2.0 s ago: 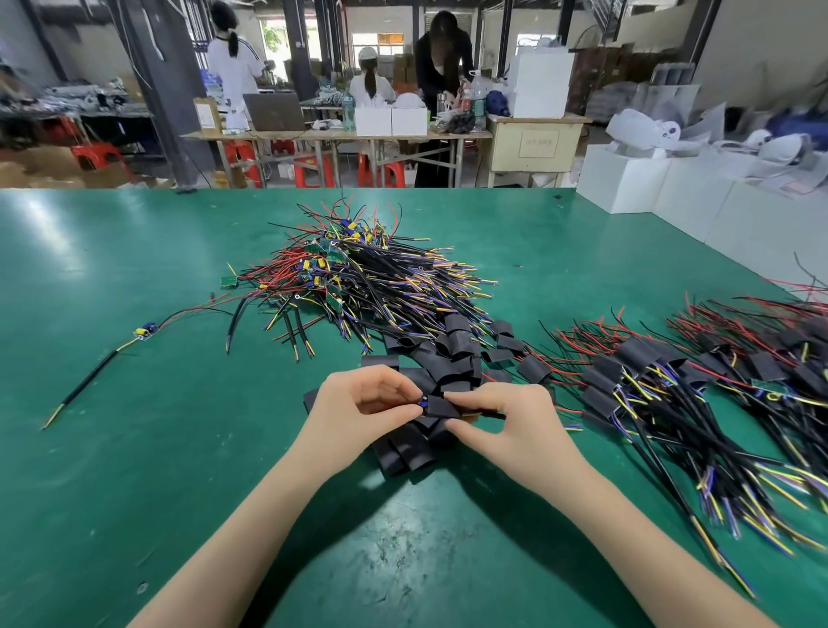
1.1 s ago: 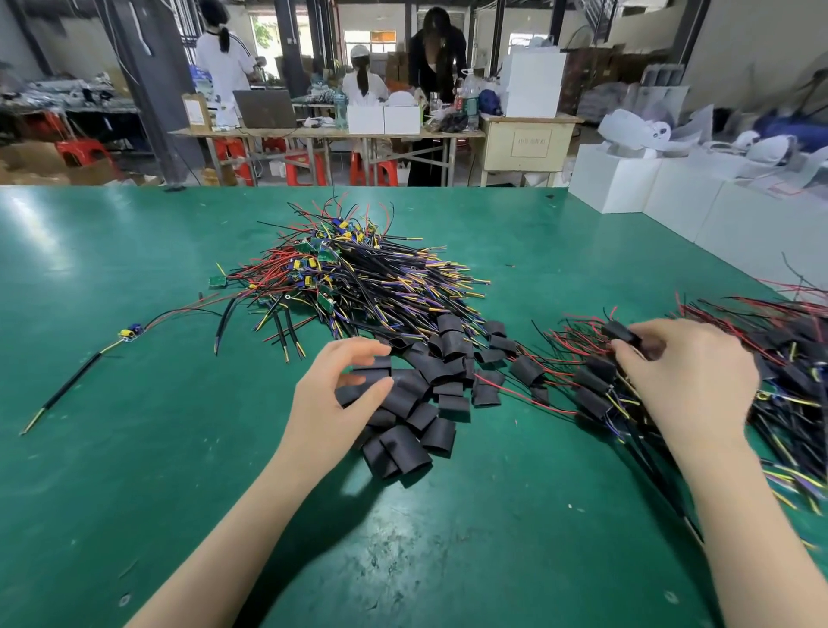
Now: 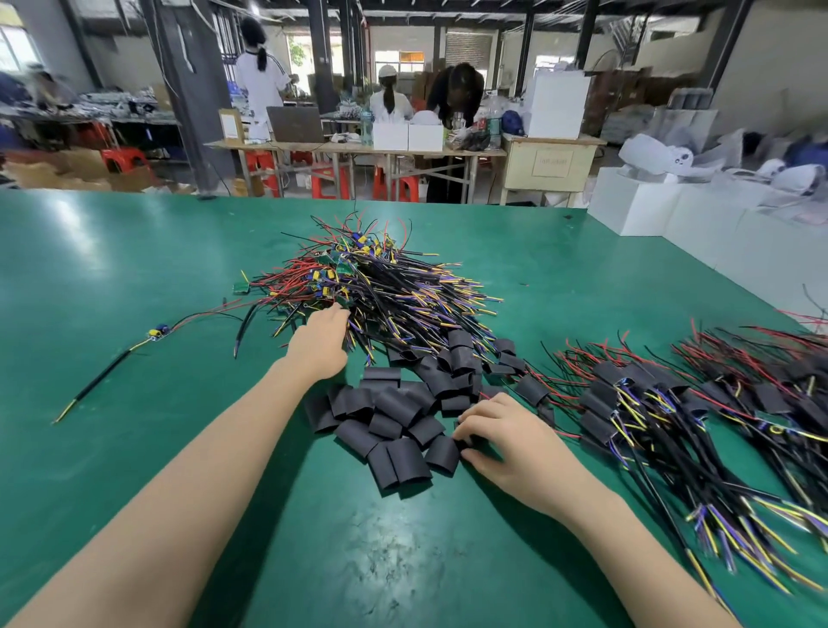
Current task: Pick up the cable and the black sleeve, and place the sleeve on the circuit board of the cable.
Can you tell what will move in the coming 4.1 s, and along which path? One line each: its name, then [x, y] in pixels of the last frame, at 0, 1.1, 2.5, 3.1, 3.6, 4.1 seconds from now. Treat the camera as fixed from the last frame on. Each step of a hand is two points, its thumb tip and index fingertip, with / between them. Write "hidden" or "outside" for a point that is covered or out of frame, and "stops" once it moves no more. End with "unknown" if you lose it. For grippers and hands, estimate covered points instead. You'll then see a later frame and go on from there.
cable with small circuit board: [339, 311] [328, 308] [369, 399] [371, 408] [370, 404] [395, 421]
black sleeve: [476, 438] [493, 437] [508, 423] [500, 408] [501, 427] [461, 419]
left hand: [328, 347]/[343, 307] [326, 318]/[329, 313] [360, 388]/[360, 393] [364, 398]/[362, 403] [384, 415]/[394, 404] [411, 426]/[435, 377]
right hand: [463, 449]/[457, 441] [464, 440]/[470, 415] [502, 433]/[504, 429] [503, 423]/[494, 396] [497, 432]/[496, 422] [457, 433]/[455, 410]

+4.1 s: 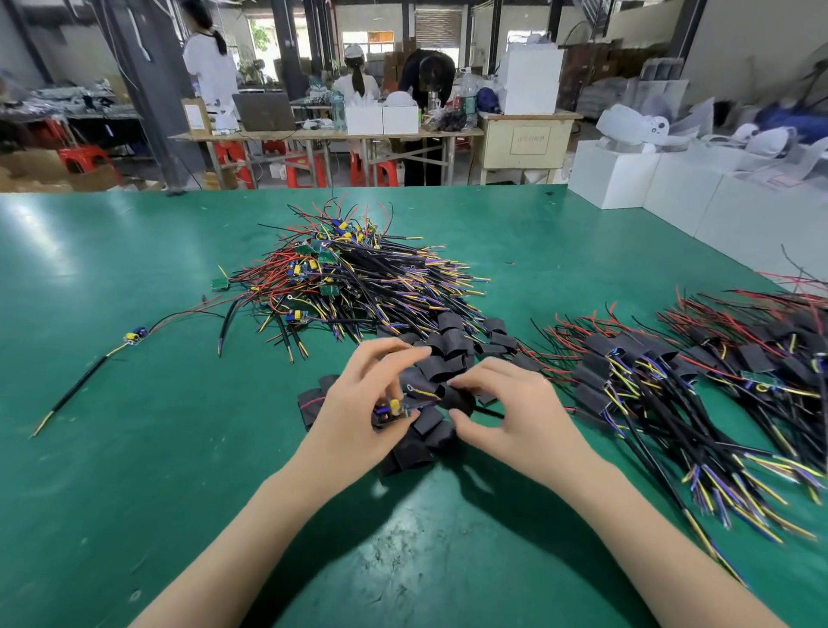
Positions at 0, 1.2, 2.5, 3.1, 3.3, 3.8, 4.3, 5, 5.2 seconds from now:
cable with small circuit board: [391, 408] [419, 411] [424, 409] [426, 416] [433, 422] [547, 343] hidden hidden hidden
black sleeve: [457, 400] [450, 415] [450, 412] [448, 416] [441, 423] [546, 342] hidden hidden hidden
black sleeve: [445, 438] [445, 438] [445, 438] [445, 438] [445, 438] [445, 438] [445, 438] [456, 446] [461, 450]
left hand: [407, 411]/[428, 360] [421, 420]/[421, 394] [415, 420]/[417, 397] [414, 419]/[418, 397] [417, 429]/[419, 407] [382, 378]/[389, 356] [359, 373]/[373, 361] [333, 328]/[377, 288] [336, 318]/[365, 287]
right hand: [454, 415]/[450, 392] [445, 432]/[438, 403] [444, 431]/[439, 400] [435, 435]/[436, 402] [431, 445]/[430, 413] [534, 357]/[541, 335] [523, 358]/[533, 345] [472, 453]/[441, 443] [467, 456]/[447, 439]

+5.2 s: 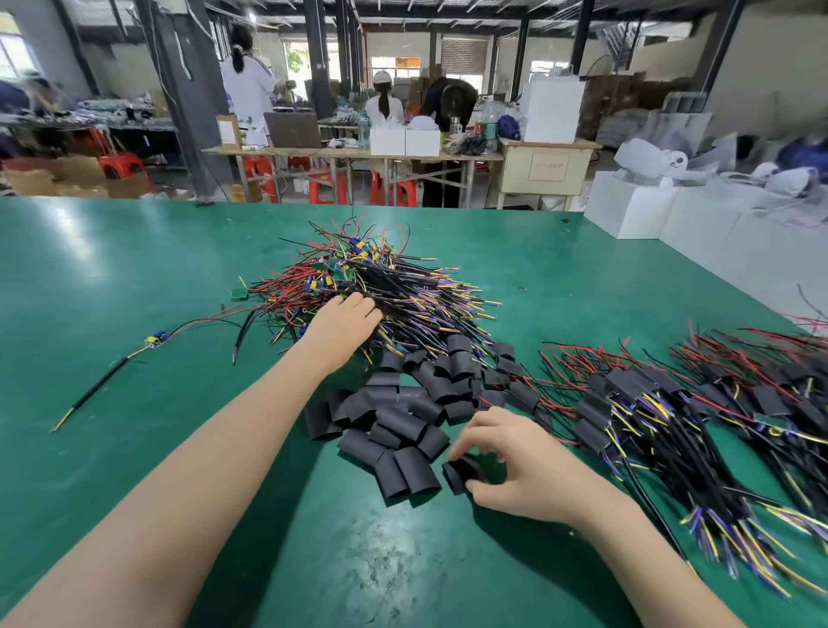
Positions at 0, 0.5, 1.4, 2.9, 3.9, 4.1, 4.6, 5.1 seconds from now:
cable with small circuit board: hidden [312, 320] [308, 364] [370, 391] [380, 407] [398, 424] [399, 450] [419, 431]
black sleeve: [462, 474] [467, 475] [477, 430] [502, 393] [483, 426] [469, 433] [460, 435] [453, 431]
cable with small circuit board: hidden [215, 373] [322, 404] stops
left hand: [347, 334]/[378, 305] [312, 323]/[306, 328] [309, 375]/[319, 354] [365, 383]/[370, 403] [383, 394]/[390, 420] [402, 418]/[411, 434] [399, 465]/[400, 447] [421, 439]/[424, 423]
right hand: [468, 480]/[449, 462] [462, 487]/[454, 460] [471, 441]/[469, 416] [500, 406]/[497, 382] [484, 438]/[480, 421] [465, 446]/[465, 426] [459, 448]/[461, 429] [448, 446]/[444, 422]

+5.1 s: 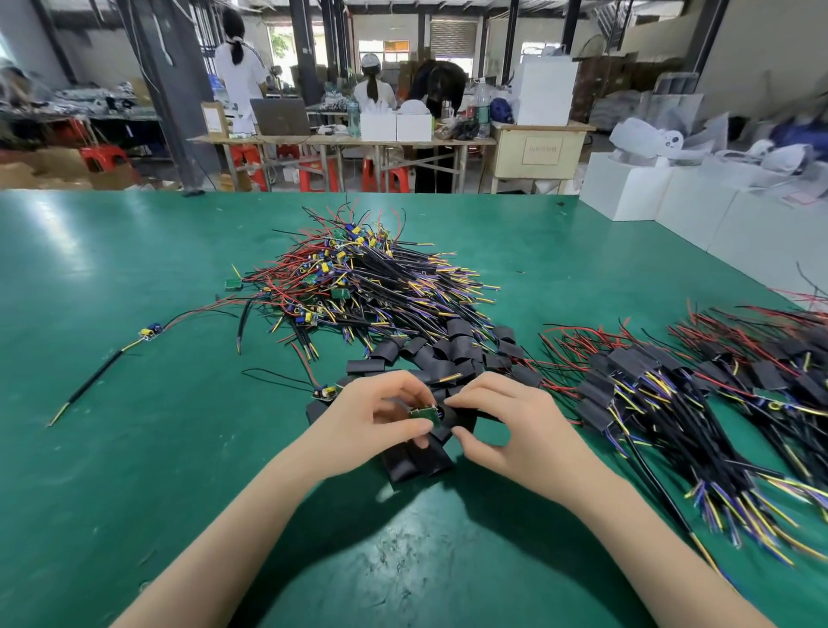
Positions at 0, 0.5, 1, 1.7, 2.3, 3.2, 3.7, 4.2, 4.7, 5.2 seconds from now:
cable with small circuit board: [423, 416] [422, 405] [422, 398] [432, 394] [437, 412] [426, 410] [428, 414] [431, 401] [428, 384] [427, 392]
black sleeve: [458, 414] [453, 415] [455, 406] [451, 398] [463, 408] [455, 417] [456, 421] [458, 409] [455, 392] [450, 390]
left hand: [426, 423]/[428, 407] [423, 415]/[434, 397] [423, 406]/[437, 390] [425, 396]/[432, 387] [431, 414]/[437, 407] [425, 422]/[427, 393] [432, 427]/[432, 407] [420, 415]/[422, 398] [419, 398]/[419, 382] [422, 408]/[418, 388]
right hand: [454, 429]/[449, 405] [450, 427]/[446, 415] [456, 415]/[450, 401] [452, 408]/[451, 383] [448, 425]/[451, 393] [447, 441]/[441, 399] [444, 444]/[439, 405] [445, 428]/[446, 389] [448, 415]/[456, 374] [452, 410]/[447, 375]

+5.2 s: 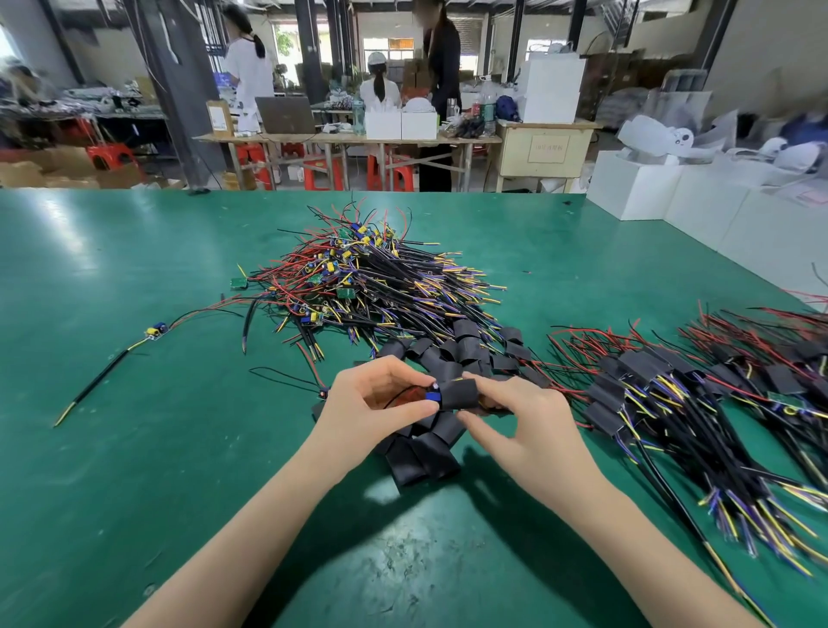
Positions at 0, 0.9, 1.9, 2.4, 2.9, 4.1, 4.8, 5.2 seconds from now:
cable with small circuit board: [435, 395] [437, 393] [442, 399] [455, 379] [664, 359] hidden hidden hidden
black sleeve: [458, 394] [457, 392] [457, 389] [456, 379] [662, 355] hidden hidden hidden
cable with small circuit board: hidden hidden hidden hidden hidden [351, 339] [351, 291] [390, 346]
black sleeve: hidden hidden hidden hidden [448, 428] [474, 454] [473, 442] [477, 445]
left hand: [429, 411]/[426, 391] [433, 410]/[427, 390] [435, 407]/[429, 394] [429, 398]/[423, 376] [396, 373]/[402, 368] [342, 342]/[344, 326] [345, 289]/[353, 298] [384, 348]/[391, 356]
right hand: [460, 413]/[455, 378] [454, 421]/[448, 390] [454, 411]/[456, 373] [460, 397]/[463, 358] [653, 365]/[683, 366] [478, 467]/[461, 465] [468, 455]/[479, 435] [483, 457]/[485, 440]

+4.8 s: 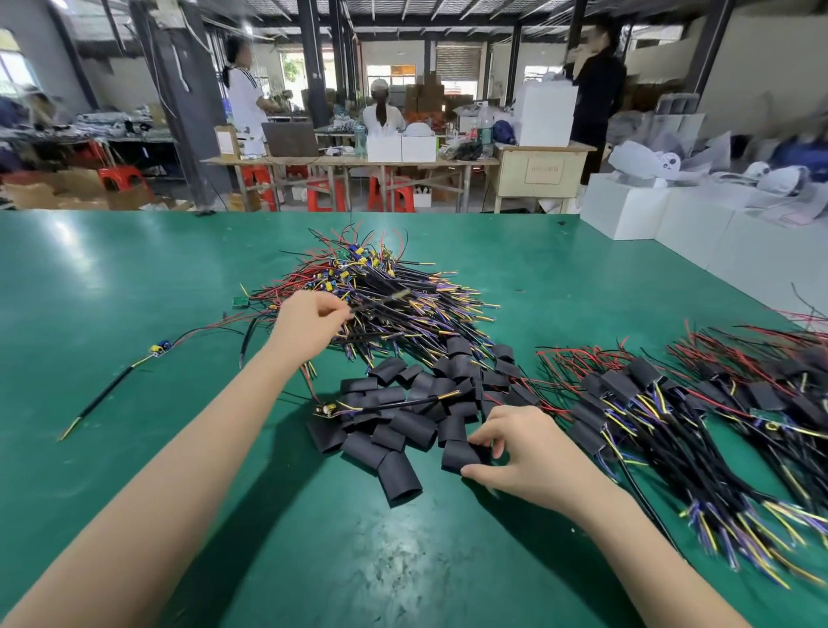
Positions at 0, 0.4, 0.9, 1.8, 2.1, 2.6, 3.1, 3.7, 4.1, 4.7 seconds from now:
cable with small circuit board: [347, 311] [383, 364] [384, 394] [378, 397] [378, 398] [417, 447] [416, 432] [423, 422] stops
black sleeve: [463, 457] [467, 460] [501, 397] [491, 401] [490, 402] [463, 435] [462, 434] [461, 431] [462, 435] [466, 421]
left hand: [342, 308]/[349, 317] [377, 365]/[384, 373] [380, 391]/[386, 400] [370, 395]/[376, 405] [372, 395]/[377, 405] [420, 446]/[432, 397] [410, 436]/[414, 430] [419, 436]/[424, 418] [416, 427]/[424, 414] [413, 423]/[417, 410]
right hand: [457, 470]/[469, 451] [471, 471]/[474, 455] [509, 415]/[502, 401] [493, 421]/[490, 397] [492, 424]/[488, 399] [470, 458]/[472, 434] [465, 454]/[466, 429] [463, 451]/[462, 428] [463, 454]/[464, 431] [470, 443]/[464, 420]

